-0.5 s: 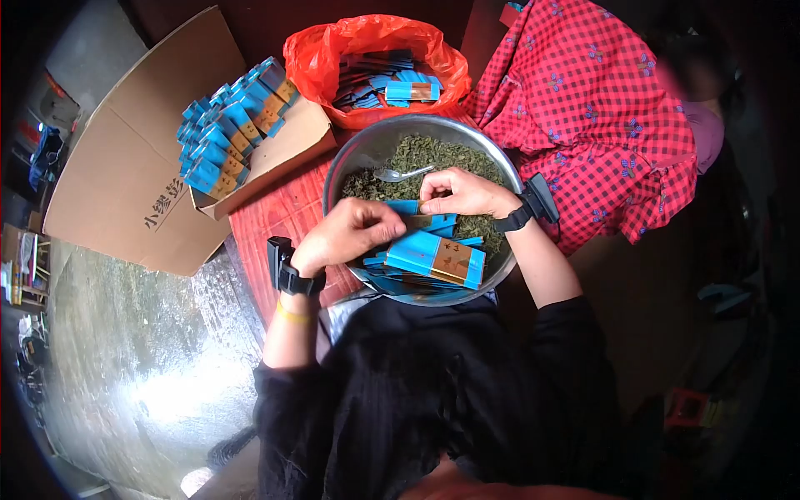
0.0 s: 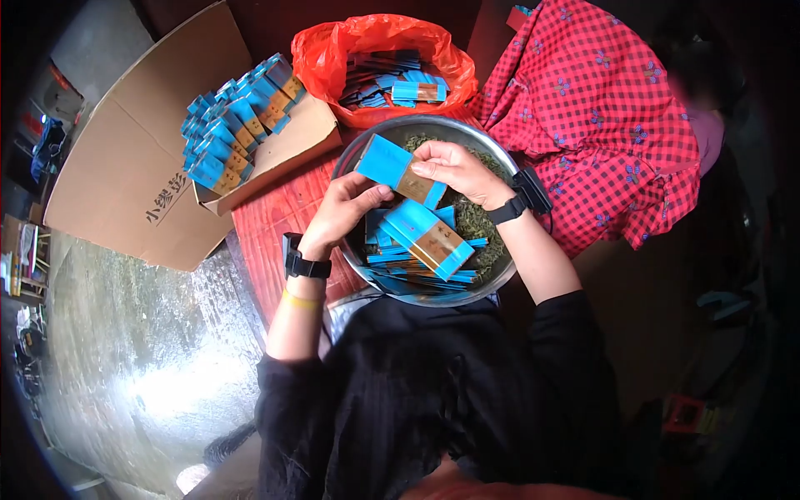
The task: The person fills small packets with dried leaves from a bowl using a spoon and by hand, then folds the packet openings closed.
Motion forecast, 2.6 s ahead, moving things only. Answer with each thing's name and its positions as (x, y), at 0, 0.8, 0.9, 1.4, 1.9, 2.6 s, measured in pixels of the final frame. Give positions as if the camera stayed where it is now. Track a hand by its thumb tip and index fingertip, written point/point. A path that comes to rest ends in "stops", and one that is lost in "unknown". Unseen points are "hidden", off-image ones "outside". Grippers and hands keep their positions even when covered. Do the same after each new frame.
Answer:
blue and gold packet: (400, 171) (359, 151) (366, 153) (383, 162) (380, 165) (399, 116)
pile of flat blue packets: (422, 250) (409, 232) (412, 238) (418, 262) (411, 260) (427, 264)
left hand: (388, 190)/(391, 181) (378, 161)/(372, 148) (383, 164)/(378, 150) (390, 175)/(387, 160) (381, 176)/(382, 159) (393, 122)/(395, 112)
right hand: (416, 166)/(411, 165) (404, 214)/(385, 180) (414, 222)/(388, 201) (419, 259)/(411, 248) (417, 259)/(398, 233) (417, 263)/(417, 257)

